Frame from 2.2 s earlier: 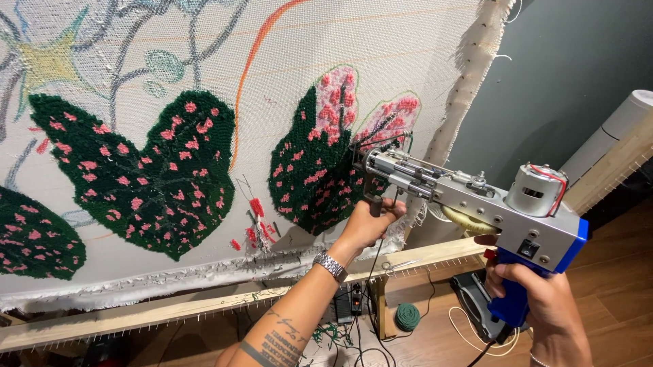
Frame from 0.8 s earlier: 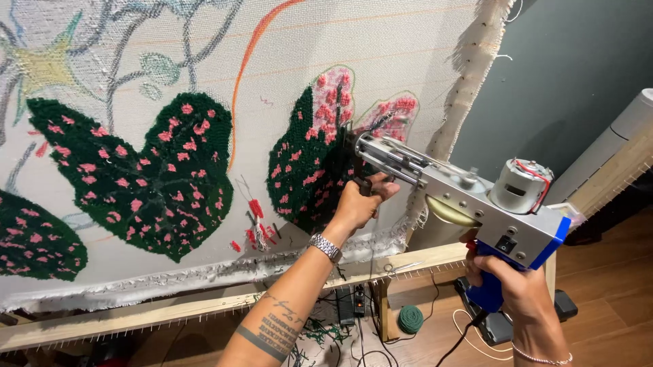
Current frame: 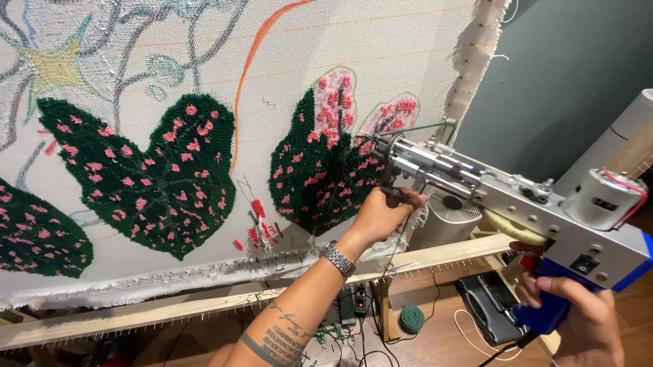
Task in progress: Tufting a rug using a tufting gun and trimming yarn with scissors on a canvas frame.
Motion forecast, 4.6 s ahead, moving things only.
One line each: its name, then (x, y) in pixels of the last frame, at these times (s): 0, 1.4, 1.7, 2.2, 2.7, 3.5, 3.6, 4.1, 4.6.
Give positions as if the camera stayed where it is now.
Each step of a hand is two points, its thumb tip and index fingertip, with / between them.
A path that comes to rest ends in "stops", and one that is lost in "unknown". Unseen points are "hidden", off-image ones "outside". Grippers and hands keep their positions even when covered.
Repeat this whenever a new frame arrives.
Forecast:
silver and blue tufting gun: (525, 211) (514, 217) (500, 211) (494, 208) (478, 204) (476, 196) (477, 194) (506, 205) (532, 208)
left hand: (418, 203)/(424, 202) (408, 215)/(415, 216) (401, 219)/(405, 219) (406, 215)/(406, 215) (402, 206)/(403, 199) (401, 187)/(394, 176) (402, 186)/(395, 175) (411, 198)/(414, 191) (427, 202)/(427, 196)
right hand: (544, 279)/(538, 255) (533, 278)/(523, 250) (520, 275)/(512, 254) (513, 271)/(507, 254) (492, 267)/(482, 248) (489, 254)/(477, 235) (489, 253)/(477, 234) (523, 268)/(515, 246) (550, 277)/(543, 252)

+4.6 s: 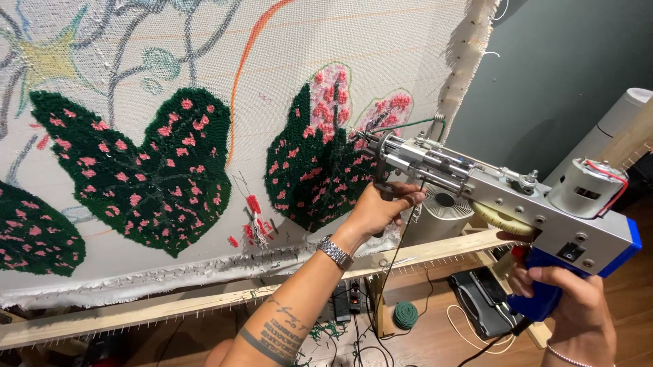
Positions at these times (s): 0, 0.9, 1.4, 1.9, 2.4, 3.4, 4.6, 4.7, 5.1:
silver and blue tufting gun: (522, 204) (497, 205) (487, 203) (480, 203) (486, 206) (469, 200) (469, 193) (473, 196) (499, 209)
left hand: (421, 198)/(420, 193) (400, 211)/(404, 211) (399, 216)/(395, 218) (403, 212)/(399, 207) (407, 213)/(403, 206) (399, 201)/(400, 193) (399, 186)/(393, 180) (401, 186)/(395, 178) (412, 199)/(410, 188)
right hand: (540, 271)/(533, 247) (520, 273)/(506, 250) (509, 270)/(495, 251) (501, 267)/(490, 249) (507, 271)/(493, 251) (486, 262)/(476, 238) (484, 258)/(474, 237) (486, 257)/(478, 234) (518, 273)/(509, 252)

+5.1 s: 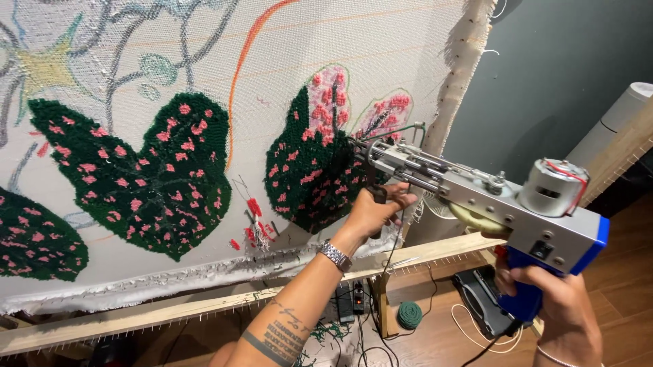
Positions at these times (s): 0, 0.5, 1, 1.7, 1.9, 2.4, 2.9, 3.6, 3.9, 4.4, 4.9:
silver and blue tufting gun: (498, 208) (517, 206) (520, 203) (525, 194) (518, 201) (515, 206) (499, 206) (483, 200) (475, 197) (468, 195) (474, 192)
left hand: (411, 199)/(409, 188) (410, 191)/(419, 188) (404, 200)/(410, 199) (405, 188)/(412, 188) (404, 200)/(412, 198) (406, 207)/(413, 203) (397, 216)/(402, 215) (400, 214)/(389, 217) (397, 203)/(393, 204) (394, 192)/(392, 183) (398, 192)/(395, 178)
right hand: (518, 273)/(508, 251) (537, 275)/(529, 243) (539, 274)/(528, 239) (544, 269)/(527, 231) (540, 274)/(522, 232) (540, 276)/(521, 245) (527, 276)/(507, 252) (506, 269)/(491, 249) (493, 264)/(481, 247) (482, 260)/(474, 237) (497, 261)/(485, 241)

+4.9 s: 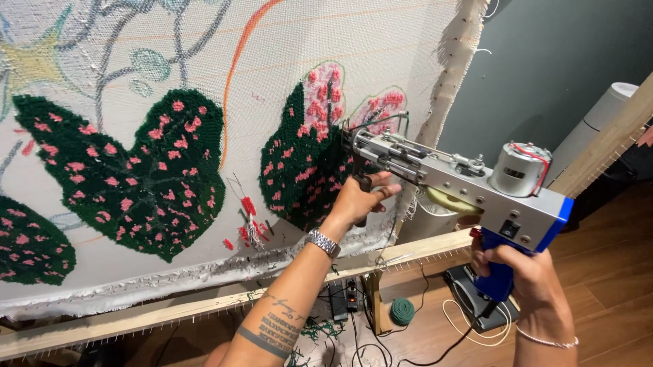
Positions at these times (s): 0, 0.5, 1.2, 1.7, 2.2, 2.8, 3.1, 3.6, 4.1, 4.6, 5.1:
silver and blue tufting gun: (469, 189) (504, 202) (528, 202) (524, 202) (502, 204) (506, 204) (510, 205) (494, 200) (485, 196) (471, 192) (486, 200)
left hand: (395, 189)/(391, 176) (405, 195)/(411, 190) (373, 173)/(382, 175) (366, 184)/(372, 180) (400, 206)/(406, 197) (407, 201)/(416, 202) (402, 205)/(416, 201) (396, 208)/(395, 215) (401, 209)/(396, 215) (399, 198)/(394, 201) (405, 202)/(404, 196)
right hand: (492, 255)/(480, 236) (530, 270)/(515, 248) (550, 273)/(534, 232) (547, 275)/(535, 242) (524, 267)/(507, 235) (523, 265)/(512, 239) (530, 267)/(519, 238) (516, 260)/(507, 237) (505, 255)/(497, 234) (487, 251)/(478, 235) (504, 262)/(493, 246)

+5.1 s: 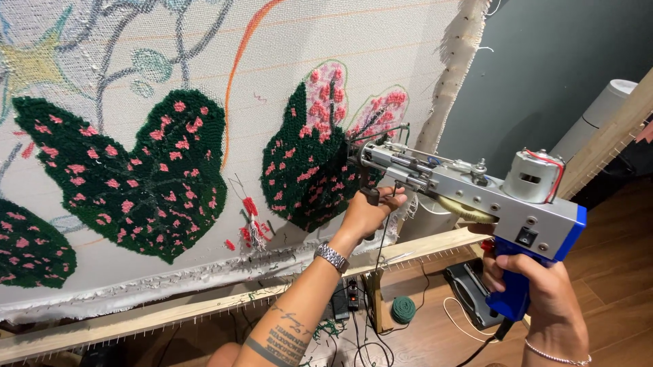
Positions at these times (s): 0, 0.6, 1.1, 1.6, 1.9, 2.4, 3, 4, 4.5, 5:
silver and blue tufting gun: (485, 197) (478, 192) (473, 191) (483, 196) (479, 192) (483, 199) (479, 196) (464, 189) (474, 186) (504, 199)
left hand: (403, 200)/(402, 193) (402, 197)/(401, 191) (400, 195)/(398, 190) (404, 198)/(403, 191) (404, 195)/(401, 189) (406, 193)/(400, 189) (405, 194)/(403, 192) (389, 183)/(387, 173) (400, 180)/(393, 174) (405, 184)/(409, 181)
right hand: (503, 259)/(492, 243) (496, 255)/(487, 238) (493, 256)/(482, 235) (503, 260)/(492, 243) (500, 257)/(490, 239) (501, 262)/(492, 243) (501, 260)/(491, 243) (480, 251)/(470, 226) (495, 251)/(483, 230) (526, 264)/(510, 241)

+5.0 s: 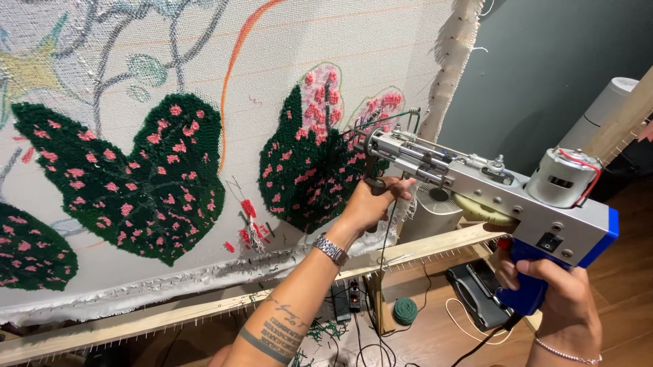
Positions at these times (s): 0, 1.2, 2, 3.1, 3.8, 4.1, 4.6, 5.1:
silver and blue tufting gun: (504, 200) (486, 199) (466, 200) (493, 203) (486, 205) (480, 203) (471, 200) (457, 202)
left hand: (405, 185)/(409, 183) (399, 210)/(402, 210) (396, 199)/(393, 198) (407, 197)/(404, 190) (391, 212)/(398, 212) (390, 212)/(396, 212) (397, 206)/(395, 207) (396, 195)/(390, 191)
right hand: (527, 265)/(511, 242) (512, 264)/(494, 239) (482, 263)/(465, 233) (513, 268)/(500, 243) (508, 273)/(493, 247) (500, 270)/(481, 244) (491, 262)/(475, 228) (471, 262)/(458, 234)

